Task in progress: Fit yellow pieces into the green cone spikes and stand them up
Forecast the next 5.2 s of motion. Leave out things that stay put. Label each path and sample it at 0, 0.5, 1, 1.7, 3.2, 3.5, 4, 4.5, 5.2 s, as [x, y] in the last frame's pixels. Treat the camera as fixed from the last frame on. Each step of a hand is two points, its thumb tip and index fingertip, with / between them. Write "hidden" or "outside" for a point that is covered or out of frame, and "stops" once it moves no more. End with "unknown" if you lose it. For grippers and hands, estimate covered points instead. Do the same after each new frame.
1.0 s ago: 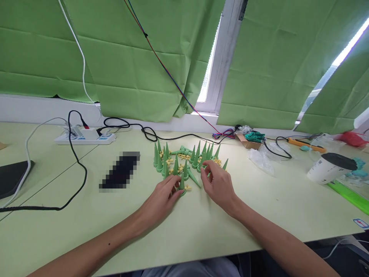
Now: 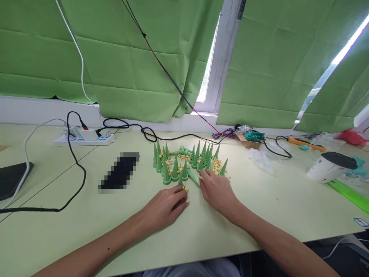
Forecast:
green cone spike: [180, 182] [181, 181] [181, 182] [181, 182] [180, 183] [180, 183] [180, 183] [180, 189] [181, 193]
small yellow piece: hidden hidden hidden hidden [199, 172] [195, 178] [191, 179] [191, 183] [188, 185]
left hand: [187, 201]/[186, 206] [187, 203]/[185, 209] [187, 202]/[185, 209] [187, 203]/[185, 210] [179, 185]/[177, 173] [181, 187]/[177, 172] [182, 188]/[179, 172] [185, 190]/[184, 192] [185, 195]/[177, 203]
right hand: [204, 180]/[202, 181] [218, 173]/[217, 175] [218, 172]/[216, 174] [220, 176]/[216, 177] [200, 175]/[200, 175] [195, 180]/[194, 181] [193, 183]/[190, 183] [190, 184]/[188, 186] [189, 187]/[188, 188]

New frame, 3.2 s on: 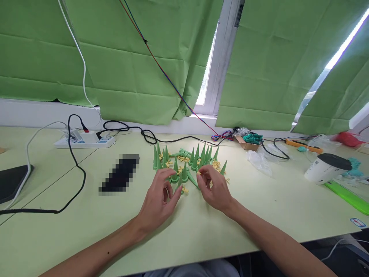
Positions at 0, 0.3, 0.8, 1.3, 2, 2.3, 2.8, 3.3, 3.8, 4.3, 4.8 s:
green cone spike: [180, 185] [180, 185] [180, 185] [180, 190] [181, 194] [180, 195] [180, 195] [179, 192] [178, 192] stops
small yellow piece: [198, 173] [195, 180] [191, 181] [191, 185] [188, 187] stops
left hand: [179, 187]/[177, 174] [181, 188]/[177, 174] [182, 189]/[179, 174] [185, 192]/[184, 194] [185, 197]/[177, 204] [184, 197]/[176, 205] [183, 196]/[175, 205] [184, 195]/[174, 204] [183, 193]/[175, 202] [182, 192]/[173, 202] [182, 192]/[176, 200]
right hand: [199, 176]/[199, 177] [194, 182]/[193, 182] [192, 184]/[189, 185] [190, 186]/[188, 187] [189, 189]/[188, 189] [188, 190]/[186, 191] [186, 188]/[188, 193] [189, 186]/[187, 191] [189, 185]/[187, 191] [189, 187]/[191, 196] [188, 187]/[189, 195]

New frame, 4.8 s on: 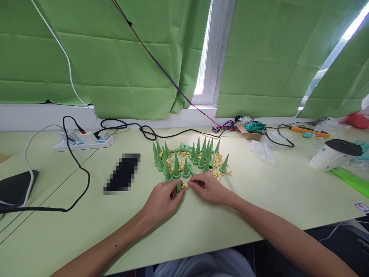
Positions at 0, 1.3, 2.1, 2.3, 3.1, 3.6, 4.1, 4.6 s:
left hand: [184, 188]/[179, 197] [186, 191]/[186, 193] [186, 190]/[186, 192] [186, 190]/[187, 191] [186, 191]/[186, 194] [184, 190]/[186, 192] [185, 190]/[184, 194] [184, 187]/[182, 191]

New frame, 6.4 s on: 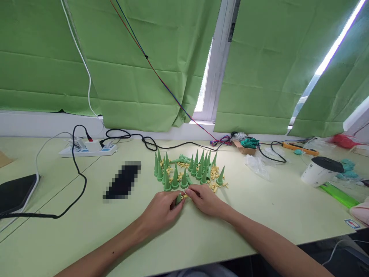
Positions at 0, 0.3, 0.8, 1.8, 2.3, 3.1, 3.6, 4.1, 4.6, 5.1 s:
left hand: [184, 200]/[181, 207] [182, 198]/[180, 205] [184, 201]/[183, 205] [183, 200]/[185, 202] stops
right hand: [186, 190]/[192, 201] [187, 195]/[185, 197] [186, 193]/[194, 204] [186, 190]/[191, 199] [186, 191]/[195, 202] [187, 189]/[194, 201] [187, 191]/[195, 201] [186, 193]/[189, 199] stops

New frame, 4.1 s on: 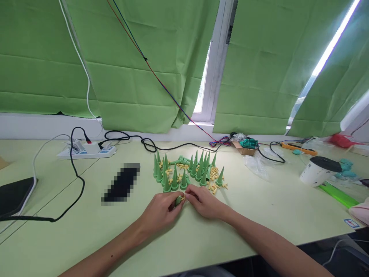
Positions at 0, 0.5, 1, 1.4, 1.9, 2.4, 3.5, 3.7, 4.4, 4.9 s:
green cone spike: [178, 200] [178, 201] [178, 199] [178, 200] [179, 200] [178, 199] [180, 204] [180, 205] [178, 199] [174, 191]
small yellow piece: [183, 198] [184, 199] [182, 197] [183, 197] [184, 197] [183, 197] [184, 200] [185, 201] [183, 196] [182, 189]
left hand: [183, 201]/[182, 204] [182, 202]/[185, 202] [182, 201]/[183, 203] [183, 201]/[184, 200] [180, 201]/[184, 197] [182, 201]/[183, 200] [178, 202]/[187, 199] [178, 203]/[187, 202] [182, 199]/[184, 198] [180, 191]/[179, 191]

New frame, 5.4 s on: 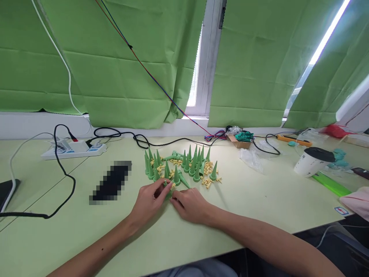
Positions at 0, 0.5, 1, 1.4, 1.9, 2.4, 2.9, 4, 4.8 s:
left hand: [170, 186]/[170, 189] [173, 188]/[168, 195] [171, 190]/[168, 185] [173, 198]/[175, 200] [171, 194]/[171, 201] [171, 195]/[170, 202] [172, 196]/[175, 200] [174, 200]/[175, 206] [175, 200]/[176, 205]
right hand: [172, 201]/[176, 204] [169, 201]/[173, 193] [174, 192]/[172, 189] [177, 192]/[171, 183] [177, 190]/[170, 181] [176, 189]/[170, 184] [178, 184]/[174, 184] [187, 183]/[189, 183] [190, 172]/[190, 175]

